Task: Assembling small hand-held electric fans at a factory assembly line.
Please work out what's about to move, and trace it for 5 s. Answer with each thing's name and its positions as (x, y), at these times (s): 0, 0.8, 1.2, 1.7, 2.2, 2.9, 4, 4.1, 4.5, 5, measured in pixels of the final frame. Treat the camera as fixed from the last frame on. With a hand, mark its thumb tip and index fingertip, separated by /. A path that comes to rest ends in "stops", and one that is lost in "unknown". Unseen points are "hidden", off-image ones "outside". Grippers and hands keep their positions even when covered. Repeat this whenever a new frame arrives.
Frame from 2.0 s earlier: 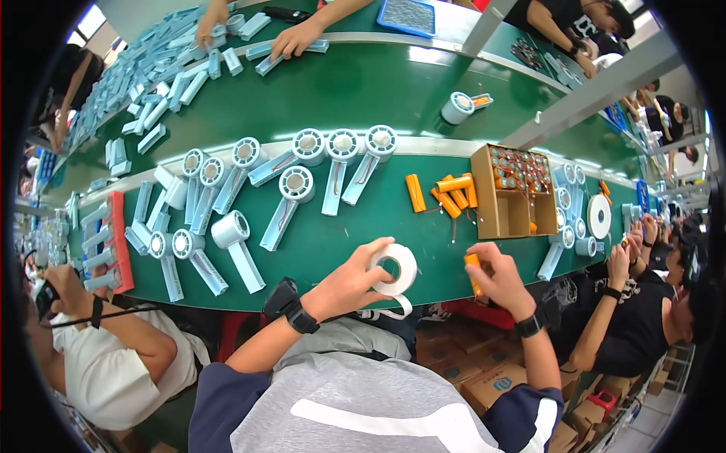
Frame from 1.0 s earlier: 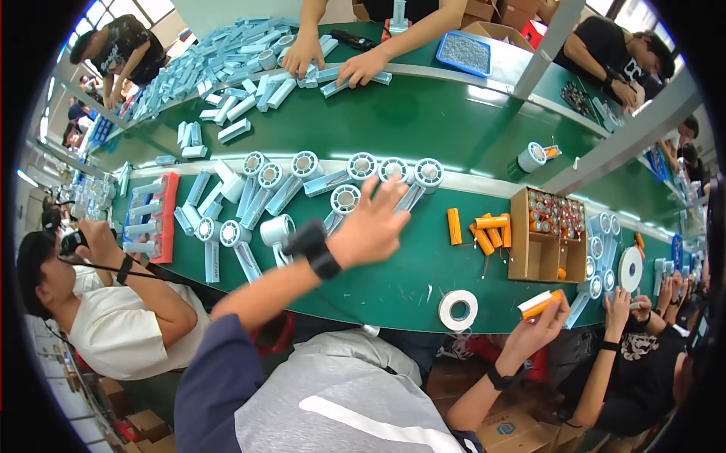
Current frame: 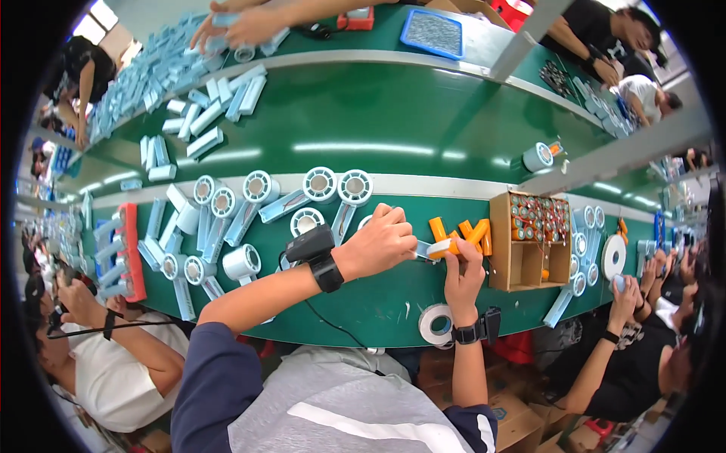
orange battery: (445, 247) (478, 246) (479, 275) (454, 317) (430, 350) (485, 287) (436, 266) (431, 266) (416, 266) (439, 235)
light blue hand fan housing: (408, 243) (399, 240) (395, 240) (395, 240) (395, 240) (415, 246) (396, 254) stops
left hand: (406, 254)/(407, 244) (400, 232)/(401, 226) (447, 284)/(443, 271) (430, 280)/(431, 286) (433, 283)/(425, 292) (425, 250)/(429, 231) (410, 243)/(405, 237) (410, 243)/(405, 237) (411, 242)/(406, 239) (414, 233)/(412, 230)
right hand: (444, 252)/(456, 241) (489, 252)/(494, 241) (488, 276)/(496, 262) (465, 306)/(455, 287) (434, 327)/(431, 297) (497, 286)/(500, 268) (446, 271)/(462, 259) (444, 272)/(458, 261) (431, 269)/(431, 257) (425, 274)/(417, 252)

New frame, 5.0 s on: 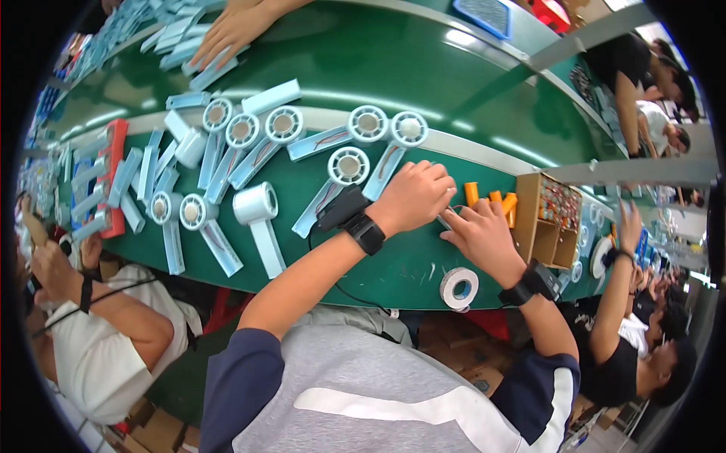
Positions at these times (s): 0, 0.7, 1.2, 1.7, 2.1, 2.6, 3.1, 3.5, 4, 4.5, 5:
white foam tape roll: (459, 288) (459, 288) (459, 288) (447, 258) (401, 229) (396, 263) (411, 263) (445, 259) (460, 269) stops
orange battery: (500, 202) (556, 156) (550, 146) stops
orange battery: hidden (564, 265) (587, 277) (457, 348) (486, 333) (486, 278) (471, 302) (564, 217) (530, 306) (523, 305) (485, 238)
light blue hand fan housing: (442, 212) (530, 151) (536, 152) stops
light blue hand fan housing: (397, 148) (397, 148) (397, 148) (397, 148) (397, 148) (397, 148) (397, 148) (397, 148) (397, 148) (428, 166) (432, 222)
left hand: (448, 195)/(444, 192) (440, 146)/(451, 112) (438, 288)/(446, 277) (423, 272)/(439, 256) (399, 260)/(395, 237) (391, 272)/(394, 259) (397, 273)/(397, 266) (436, 278)/(438, 268) (353, 189)/(372, 179) (401, 177)/(416, 164) (410, 221)/(406, 215)
right hand: (449, 237)/(445, 215) (552, 246)/(553, 241) (565, 260)/(563, 261) (434, 321)/(440, 321) (468, 314)/(479, 293) (473, 254)/(481, 246) (446, 243)/(450, 239) (577, 203)/(570, 201) (527, 286)/(523, 280) (508, 284)/(506, 278) (476, 236)/(483, 226)

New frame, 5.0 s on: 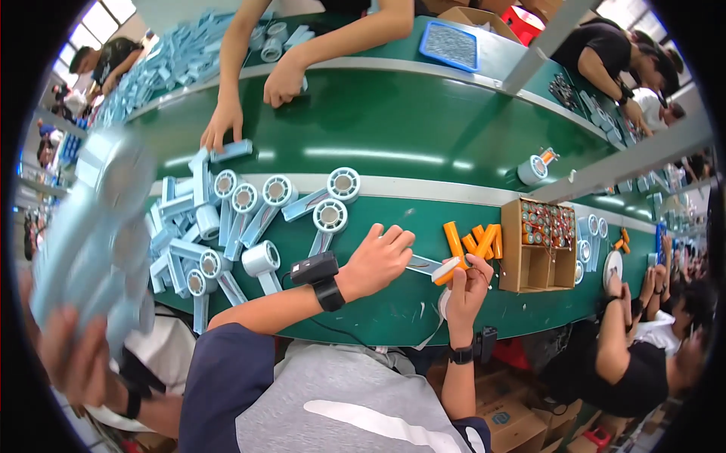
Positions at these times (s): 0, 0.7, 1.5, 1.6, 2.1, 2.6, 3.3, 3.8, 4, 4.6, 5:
white foam tape roll: (446, 304) (446, 304) (446, 304) (446, 304) (446, 304) (446, 304) (463, 311) (440, 344) (437, 352) (449, 371) (475, 323)
orange battery: (449, 271) (412, 276) (451, 386) (497, 412) (345, 114) (477, 164) stops
orange battery: hidden hidden hidden hidden hidden (491, 305) (522, 326) (503, 329) (475, 352) (530, 271) (525, 316)
light blue hand fan housing: (410, 262) (396, 270) (422, 370) (449, 393) (332, 122) (462, 177) stops
left hand: (399, 263)/(394, 258) (412, 262)/(414, 254) (384, 343)/(398, 325) (378, 353)/(394, 333) (329, 128)/(313, 107) (438, 334)/(424, 327) (434, 308)/(447, 300) (416, 331)/(430, 333) (410, 340)/(424, 344) (421, 368)/(430, 366) (407, 325)/(420, 301)
right hand: (462, 270)/(469, 259) (423, 282)/(423, 268) (480, 321)/(478, 313) (519, 313)/(519, 308) (530, 253)/(532, 254) (472, 298)/(491, 291) (520, 314)/(526, 302) (497, 316)/(499, 306) (466, 338)/(463, 327) (557, 266)/(556, 254) (545, 305)/(541, 290)

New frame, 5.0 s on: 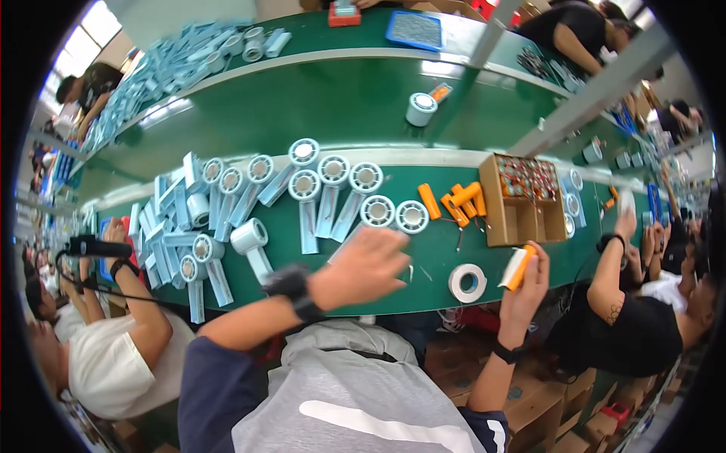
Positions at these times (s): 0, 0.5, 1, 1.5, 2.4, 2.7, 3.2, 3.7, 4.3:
orange battery: (518, 267) (501, 288) (482, 264) (433, 260) (431, 255) (431, 253) (392, 111) (457, 125) (457, 125)
orange battery: (466, 194) (466, 194) (466, 194) (466, 194) (466, 194) (466, 194) (468, 194) (499, 240) (514, 289)
light blue hand fan housing: (405, 223) (416, 240) (425, 246) (416, 250) (415, 252) (419, 249) (371, 119) (440, 131) (440, 131)
left hand: (398, 291)/(408, 263) (382, 275)/(394, 258) (405, 252)/(402, 245) (421, 254)/(416, 248) (425, 256)/(422, 247) (414, 261)/(426, 238) (351, 130)/(343, 100) (453, 309)/(442, 308) (434, 287)/(444, 273)
right hand: (537, 254)/(531, 240) (508, 280)/(499, 266) (470, 272)/(478, 259) (443, 274)/(435, 267) (433, 272)/(430, 259) (443, 275)/(440, 261) (461, 216)/(460, 211) (483, 236)/(491, 227) (509, 279)/(515, 271)

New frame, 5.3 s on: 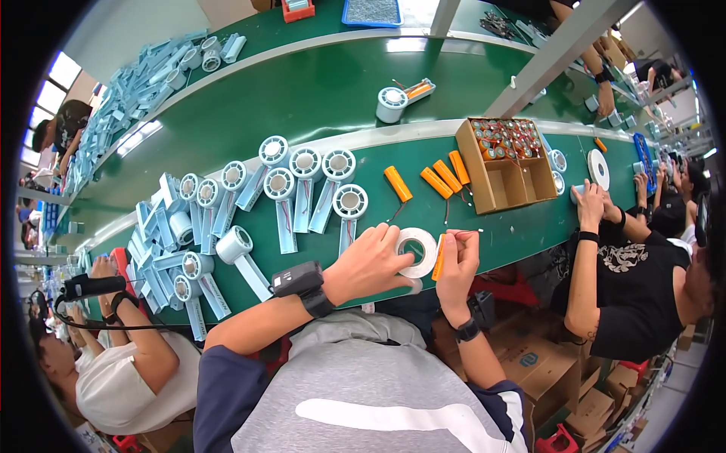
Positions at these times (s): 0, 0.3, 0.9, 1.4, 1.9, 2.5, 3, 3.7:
white foam tape roll: (414, 253) (411, 252) (470, 271) (472, 251) stops
orange battery: (440, 259) (437, 256) (632, 224) (483, 286) (425, 237) (433, 243) (416, 247) hidden
light blue hand fan housing: (348, 216) (348, 216) (348, 216) (359, 223) (383, 226) (394, 247) (389, 241) (394, 240)
left hand: (403, 277)/(400, 260) (412, 282)/(395, 265) (465, 293)/(458, 273) (341, 228)/(356, 222) (366, 234)/(379, 222) (394, 248)/(383, 243) (391, 237)/(388, 227) (397, 237)/(386, 226)
right hand: (442, 237)/(441, 237) (444, 230)/(444, 234) (642, 212)/(629, 209) (501, 272)/(494, 268) (441, 222)/(438, 217) (451, 244)/(459, 232) (430, 256)/(444, 243) (413, 257)/(403, 241)

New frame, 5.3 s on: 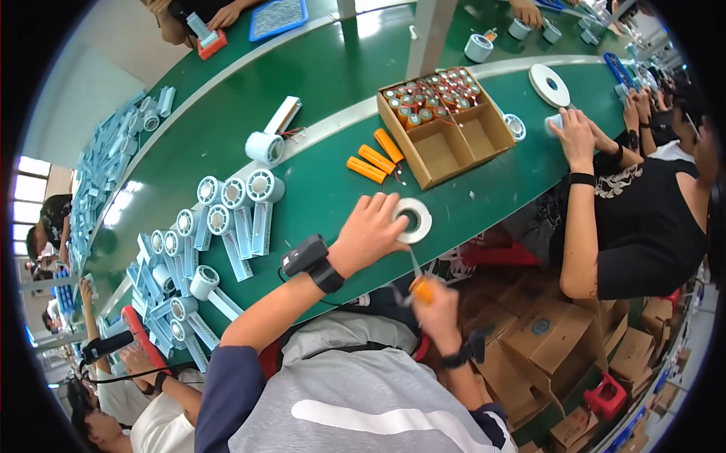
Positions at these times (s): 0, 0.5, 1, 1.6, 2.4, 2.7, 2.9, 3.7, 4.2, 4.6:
white foam tape roll: (411, 221) (321, 234) (330, 237) (332, 250) (397, 248) (370, 227) (356, 234) (356, 234) (356, 234) hidden
orange battery: (422, 291) (446, 236) (418, 224) (366, 235) (460, 134) (490, 177) (442, 241) (347, 221) (338, 207) hidden
light blue hand fan housing: (263, 205) (263, 205) (263, 205) (263, 205) (263, 205) (263, 205) (263, 205) (305, 216) (303, 224) (296, 221)
left hand: (401, 256)/(406, 230) (338, 261)/(325, 245) (341, 266)/(329, 248) (333, 270)/(330, 258) (404, 261)/(388, 244) (389, 253)/(371, 228) (286, 250)/(272, 236) (295, 222)/(290, 218) (317, 231)/(304, 229) (313, 220)/(299, 209)
right hand: (416, 292)/(423, 289) (445, 247)/(447, 217) (416, 221)/(422, 201) (366, 231)/(376, 229) (470, 120)/(455, 142) (536, 146)/(507, 160) (480, 217)/(452, 219) (366, 209)/(366, 190) (361, 207)/(357, 187) (344, 231)/(328, 221)

